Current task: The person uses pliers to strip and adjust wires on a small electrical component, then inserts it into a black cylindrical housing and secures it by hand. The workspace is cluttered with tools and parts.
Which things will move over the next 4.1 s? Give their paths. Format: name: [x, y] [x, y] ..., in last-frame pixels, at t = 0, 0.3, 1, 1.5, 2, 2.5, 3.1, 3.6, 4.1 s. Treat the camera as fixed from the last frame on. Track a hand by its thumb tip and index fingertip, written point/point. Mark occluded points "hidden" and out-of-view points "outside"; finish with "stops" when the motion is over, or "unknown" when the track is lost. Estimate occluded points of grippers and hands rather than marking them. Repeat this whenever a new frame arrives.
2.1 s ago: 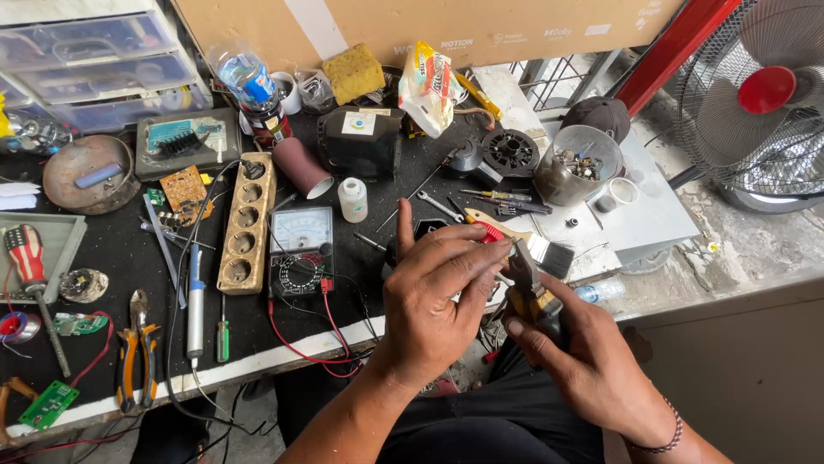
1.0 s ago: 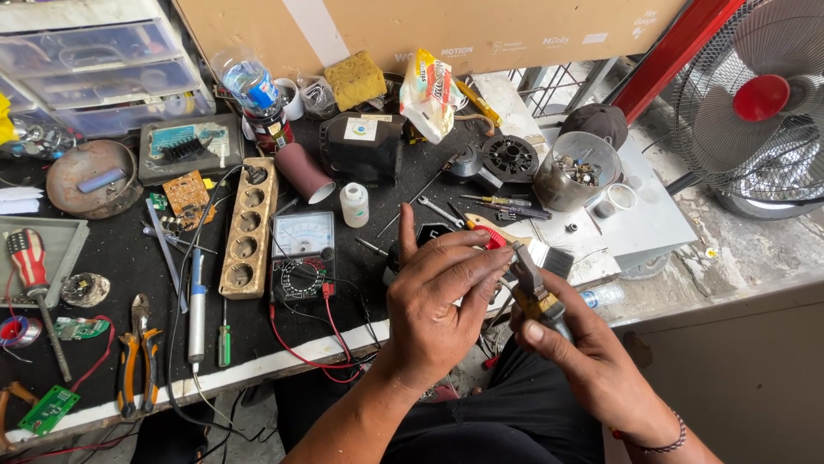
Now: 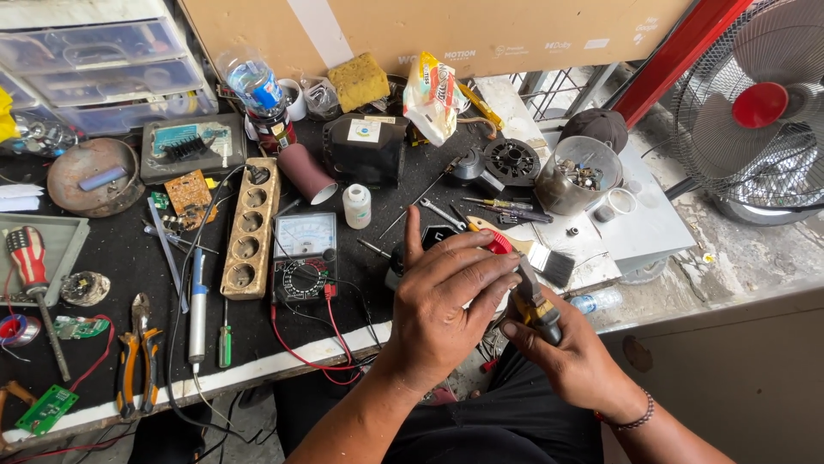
left hand: [516, 270]/[521, 259] [514, 276]/[517, 264] [515, 270]/[520, 265] [513, 269]/[517, 265] [511, 270]/[515, 260] [515, 279]/[519, 268] [509, 269]/[514, 266] [512, 273]/[514, 270] [511, 278]/[516, 280]
right hand: [504, 324]/[520, 329] [509, 333]/[503, 311] [511, 332]/[506, 303] [509, 320]/[514, 320] [506, 333]/[501, 306] [510, 342]/[511, 329] [532, 336]/[509, 313] [507, 337]/[511, 322] [507, 318]/[506, 326]

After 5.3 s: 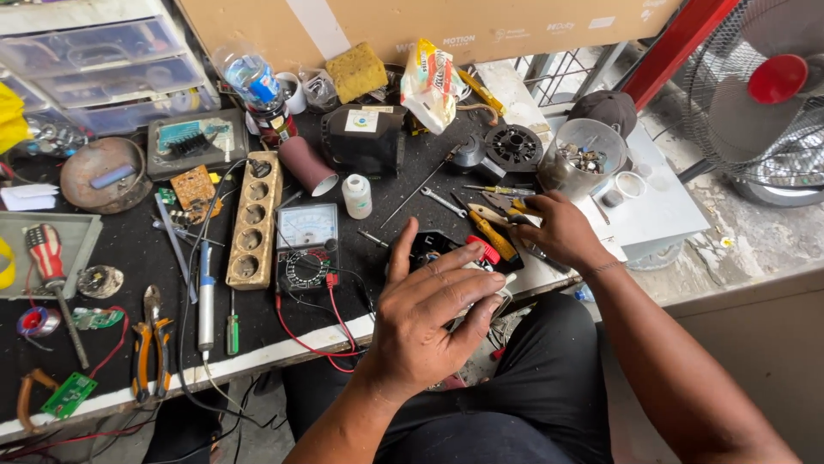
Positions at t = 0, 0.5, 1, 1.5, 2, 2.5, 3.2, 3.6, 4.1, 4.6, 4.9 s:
yellow and black pliers: [518, 219] [501, 212] [492, 218] stops
black wired motor assembly with red knob: [458, 266] [456, 266] [462, 261] [447, 263] [446, 255] [447, 250] [441, 243] [438, 240] [443, 240] stops
left hand: [497, 291]/[501, 287] [489, 298]/[497, 275] [460, 288]/[489, 258] [406, 283]/[450, 229] [442, 273]/[448, 220] [425, 267]/[436, 215] [422, 278]/[424, 205] [436, 283]/[427, 202] [435, 273]/[437, 203] [458, 262]/[444, 206] [464, 268]/[421, 188]
right hand: [514, 229]/[526, 199] [499, 226]/[508, 198] [494, 332]/[516, 280] [479, 300]/[500, 279] [474, 300]/[495, 277] [483, 289]/[496, 266] [453, 277]/[469, 260] [447, 272]/[456, 261] [464, 263]/[466, 254] [464, 264]/[463, 256] [463, 265]/[491, 260]

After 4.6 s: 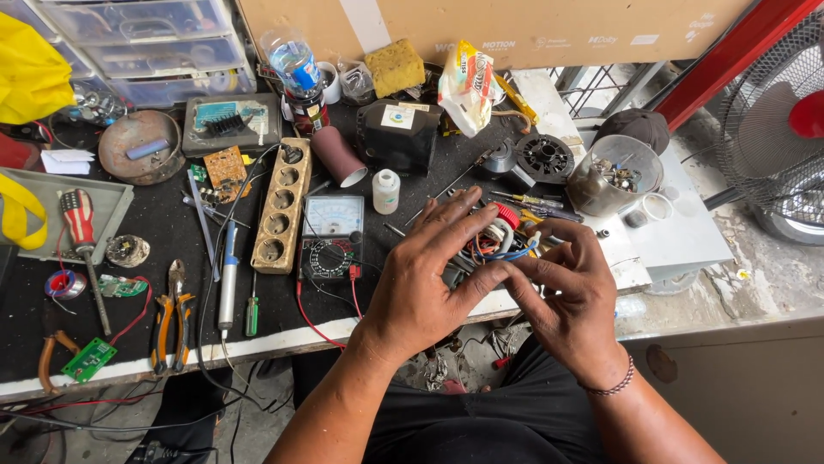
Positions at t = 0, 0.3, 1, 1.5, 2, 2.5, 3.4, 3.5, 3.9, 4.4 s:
left hand: [506, 268]/[496, 209] [508, 274]/[475, 189] [488, 255]/[477, 195] [490, 256]/[499, 220] [485, 250]/[487, 207] [491, 248]/[499, 215] [490, 248]/[498, 216] [493, 250]/[499, 216] stops
right hand: [506, 270]/[505, 262] [504, 271]/[533, 269] [509, 272]/[516, 235] [511, 277]/[526, 240] [526, 279]/[542, 251] [522, 280]/[531, 271] [524, 289]/[523, 270] [525, 287]/[537, 274] [521, 285]/[536, 279] [513, 288]/[523, 271]

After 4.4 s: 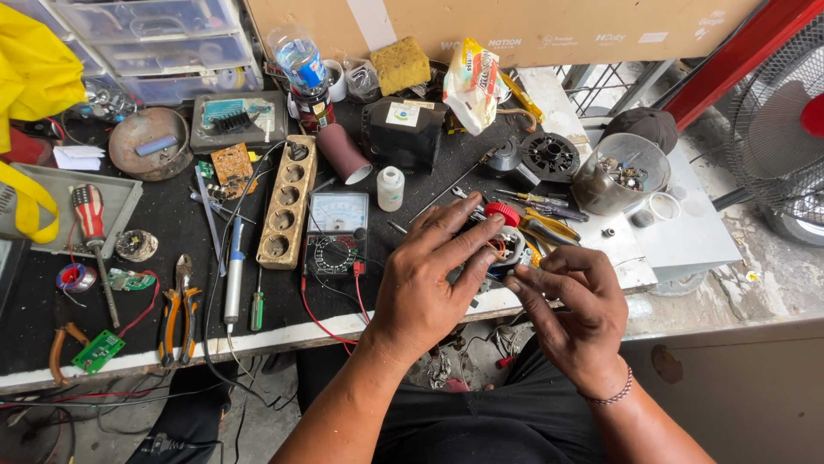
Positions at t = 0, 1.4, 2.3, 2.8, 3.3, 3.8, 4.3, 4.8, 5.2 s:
black wired motor assembly with red knob: [496, 245] [497, 246] [493, 246] [496, 246] [495, 248] [496, 248] [491, 253] [485, 269] [478, 283]
left hand: [494, 251]/[501, 216] [499, 253]/[505, 222] [495, 251]/[501, 219] [495, 252]/[503, 219] [494, 253]/[502, 221] [496, 254]/[504, 221] [489, 262]/[484, 210] [518, 326]/[471, 227] [525, 344]/[466, 246]
right hand: [515, 284]/[525, 267] [519, 287]/[526, 273] [521, 294]/[530, 277] [519, 304]/[511, 275] [502, 336]/[498, 272] [505, 341]/[517, 291] [554, 266]/[545, 232] [532, 279]/[518, 240] [517, 277]/[494, 247]

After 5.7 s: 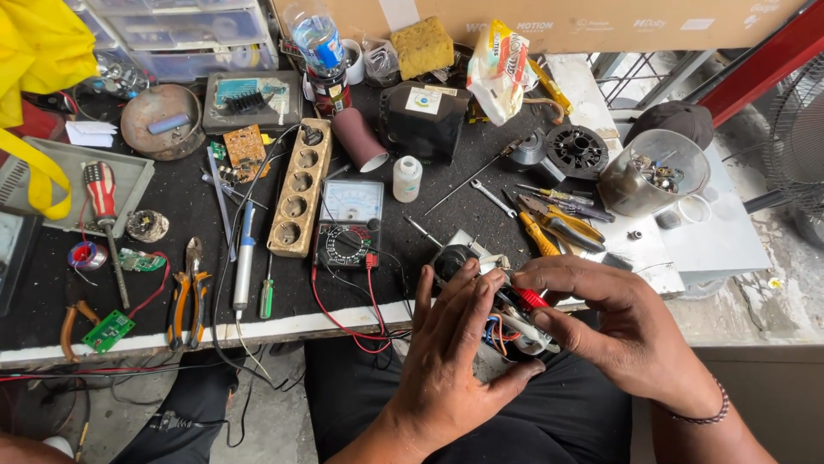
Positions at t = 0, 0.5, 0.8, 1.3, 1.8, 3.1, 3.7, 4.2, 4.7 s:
black wired motor assembly with red knob: [498, 307] [494, 313] [494, 312] [507, 304] [501, 290] [502, 267] stops
left hand: [544, 361]/[492, 283] [543, 364]/[491, 286] [542, 363]/[503, 313] [543, 352]/[504, 294] [543, 343]/[527, 299] [530, 306]/[509, 275] [508, 300]/[500, 287] [505, 289]/[499, 221] [502, 275]/[502, 223]
right hand: [541, 318]/[518, 286] [538, 322]/[508, 285] [536, 319]/[501, 281] [544, 314]/[503, 261] [563, 315]/[555, 250] [536, 310]/[535, 301] [529, 307]/[528, 295] [528, 308]/[528, 292] [526, 307]/[524, 281]

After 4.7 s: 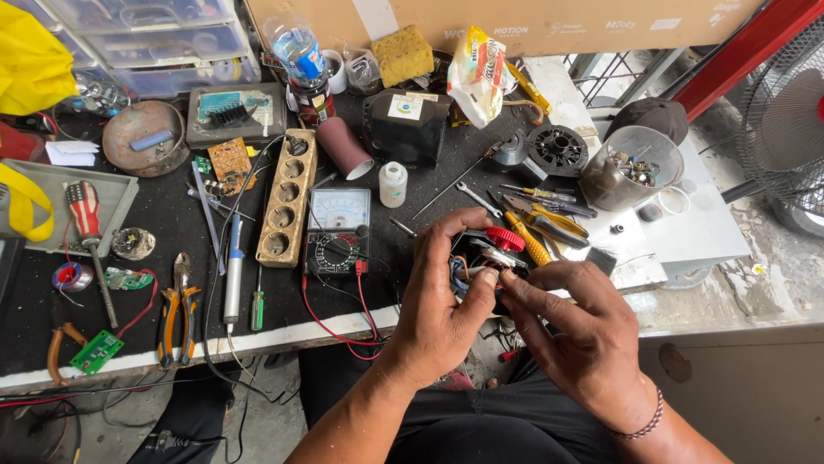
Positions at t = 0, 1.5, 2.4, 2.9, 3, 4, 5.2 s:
left hand: [484, 271]/[481, 221] [471, 264]/[497, 217] [475, 277]/[500, 217] [481, 277]/[499, 205] [485, 278]/[496, 202] [502, 279]/[486, 243] [516, 301]/[488, 241]
right hand: [509, 302]/[505, 276] [514, 307]/[514, 293] [504, 341]/[498, 281] [512, 359]/[509, 279] [531, 345]/[517, 290] [519, 277]/[521, 219] [528, 257]/[519, 208]

